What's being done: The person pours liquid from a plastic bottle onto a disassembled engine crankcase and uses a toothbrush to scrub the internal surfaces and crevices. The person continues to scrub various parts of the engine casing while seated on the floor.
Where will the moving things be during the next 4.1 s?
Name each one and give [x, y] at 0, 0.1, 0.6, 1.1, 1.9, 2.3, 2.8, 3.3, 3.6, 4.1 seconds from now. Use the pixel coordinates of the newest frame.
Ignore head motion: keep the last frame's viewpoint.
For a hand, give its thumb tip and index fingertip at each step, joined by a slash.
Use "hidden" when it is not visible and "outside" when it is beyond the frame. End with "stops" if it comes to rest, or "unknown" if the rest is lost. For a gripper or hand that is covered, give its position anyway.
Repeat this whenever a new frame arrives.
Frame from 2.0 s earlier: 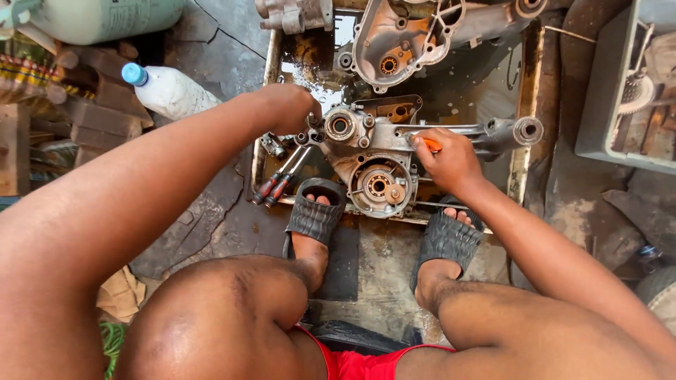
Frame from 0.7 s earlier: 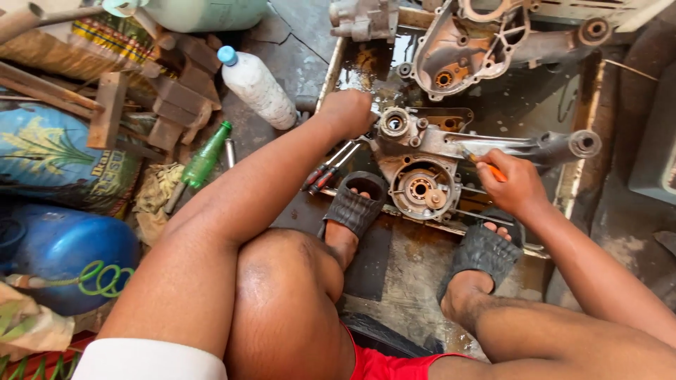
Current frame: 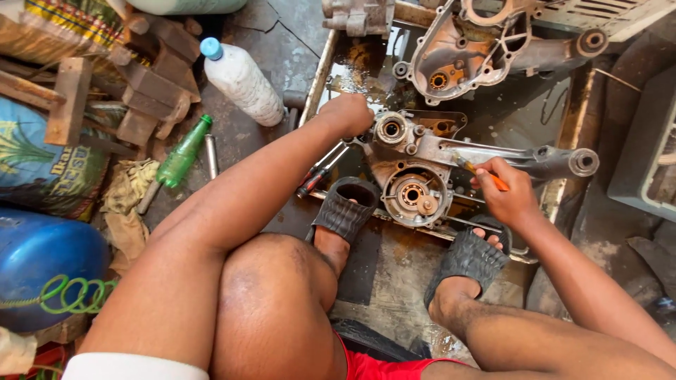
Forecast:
orange-handled brush: [481, 172] [482, 171] [483, 167] [474, 157] [473, 167] [454, 192] [457, 191] [426, 175] [442, 170] [433, 165]
left hand: [372, 112]/[359, 114] [372, 112]/[359, 113] [374, 121]/[361, 117] [365, 125]/[353, 121] [362, 122]/[365, 114] [372, 117]/[358, 114] [419, 125]/[405, 122] [417, 148]/[410, 124] [413, 151]/[417, 119] [404, 153]/[410, 128]
right hand: [480, 170]/[474, 170] [484, 168]/[476, 169] [487, 162]/[477, 159] [476, 153]/[468, 153] [471, 167]/[465, 167] [449, 196]/[447, 187] [452, 194]/[452, 187] [420, 177]/[419, 172] [434, 167]/[429, 171] [426, 163]/[427, 171]

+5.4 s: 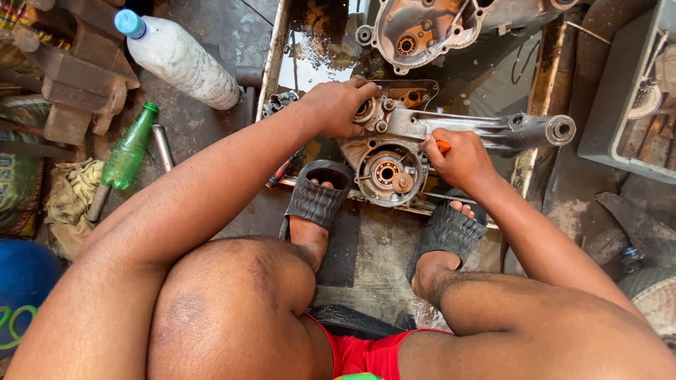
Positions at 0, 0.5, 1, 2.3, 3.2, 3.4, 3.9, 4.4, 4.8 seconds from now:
orange-handled brush: [434, 146] [442, 149] [414, 161] [385, 156] [380, 163] [379, 161] [408, 149] [449, 152] [446, 179]
left hand: [361, 136]/[375, 95] [363, 134]/[373, 96] [363, 128]/[372, 94] [373, 119]/[360, 88] [369, 115]/[354, 85] [369, 115]/[353, 83] [373, 117]/[354, 83] [370, 121]/[355, 87] [364, 119]/[370, 87]
right hand: [428, 140]/[441, 154] [437, 142]/[431, 160] [406, 157]/[396, 153] [374, 153]/[365, 157] [369, 156]/[376, 166] [368, 153]/[369, 166] [400, 143]/[390, 146] [445, 145]/[429, 151] [444, 176]/[431, 181]

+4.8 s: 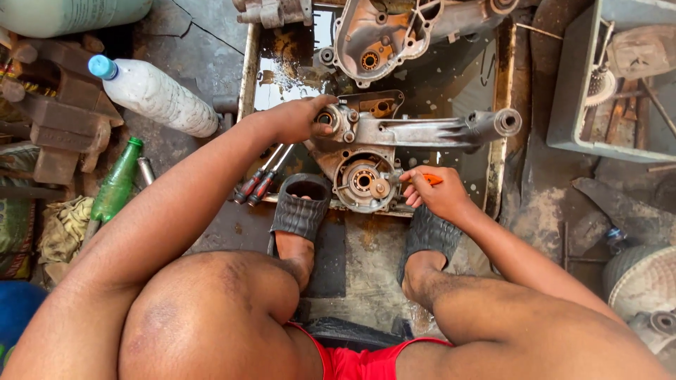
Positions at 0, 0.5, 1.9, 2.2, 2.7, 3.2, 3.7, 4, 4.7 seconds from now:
orange-handled brush: [416, 178] [399, 177] [397, 173] [390, 178] [381, 186] [385, 185] [385, 187] stops
right hand: [414, 176]/[403, 182] [394, 177]/[385, 173] [394, 165]/[388, 180] [384, 170]/[380, 187] [373, 183]/[372, 197] [378, 180]/[377, 197] [378, 183]/[381, 201] [373, 189]/[373, 192] [379, 188]/[394, 201]

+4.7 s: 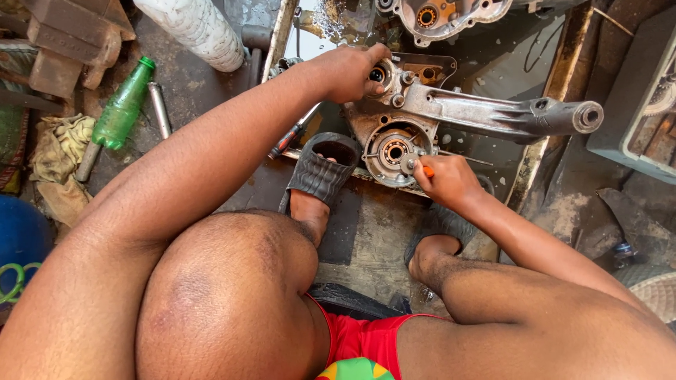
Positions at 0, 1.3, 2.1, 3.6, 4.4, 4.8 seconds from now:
orange-handled brush: [420, 168] [427, 163] [426, 162] [430, 157] [406, 170] [393, 158]
right hand: [415, 163]/[426, 179] [420, 156]/[415, 178] [420, 157]/[417, 174] [425, 149]/[429, 168] [397, 170]/[387, 173] [386, 156]/[379, 161]

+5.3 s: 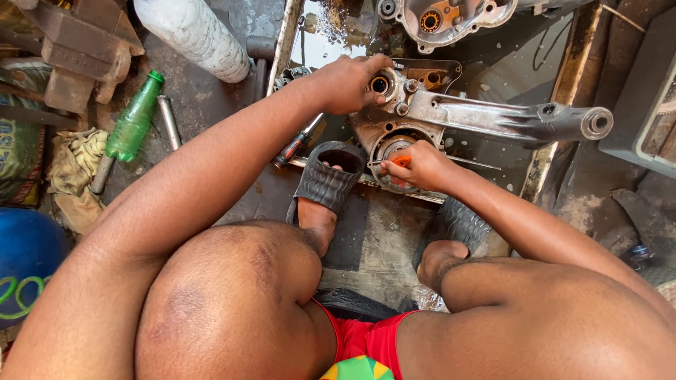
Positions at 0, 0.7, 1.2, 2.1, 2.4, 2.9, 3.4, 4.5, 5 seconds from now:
orange-handled brush: [393, 161] [393, 160] [403, 159] [406, 155] [405, 153] [408, 167] [415, 174] [558, 120] [562, 126]
silver crankcase half with long arm and round bearing housing: [427, 120] [427, 120] [430, 117] [428, 116] [427, 115] [431, 120] [429, 124] [435, 135] [437, 137]
left hand: [383, 102]/[390, 63] [382, 103]/[391, 66] [380, 103]/[390, 68] [406, 71]/[391, 69] [402, 74]/[388, 77] [404, 70]/[394, 77] [391, 109]/[391, 76] [386, 114]/[372, 72] [378, 116]/[372, 69]
right hand: [384, 164]/[385, 176] [388, 161]/[412, 179] [393, 158]/[389, 166] [397, 145]/[406, 167] [392, 153]/[401, 171] [397, 167]/[395, 185] [405, 173]/[397, 175] [541, 126]/[544, 111] [545, 133]/[543, 121]

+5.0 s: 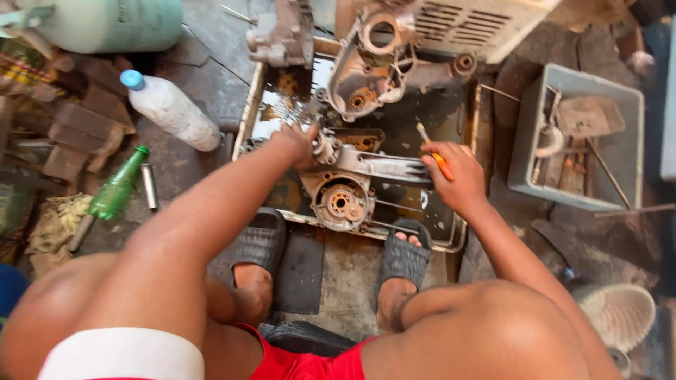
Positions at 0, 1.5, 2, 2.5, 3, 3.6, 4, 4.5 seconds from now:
orange-handled brush: [434, 152] [348, 190] [363, 197] [348, 197] [340, 195] [345, 199] [350, 196] [337, 203]
silver crankcase half with long arm and round bearing housing: [361, 173] [357, 159] [356, 165] [356, 163] [355, 161] [350, 157] stops
left hand: [320, 164]/[313, 129] [302, 153]/[297, 133] [301, 161]/[300, 138] [301, 170]/[303, 153] [299, 160]/[304, 143] [299, 156]/[310, 137] [300, 158]/[306, 136] [305, 163]/[310, 137]
right hand: [424, 158]/[422, 150] [348, 187]/[341, 180] [362, 195]/[361, 184] [346, 195]/[347, 183] [340, 191]/[330, 187] [340, 195]/[331, 198] [349, 188]/[339, 194] [333, 193]/[325, 199]

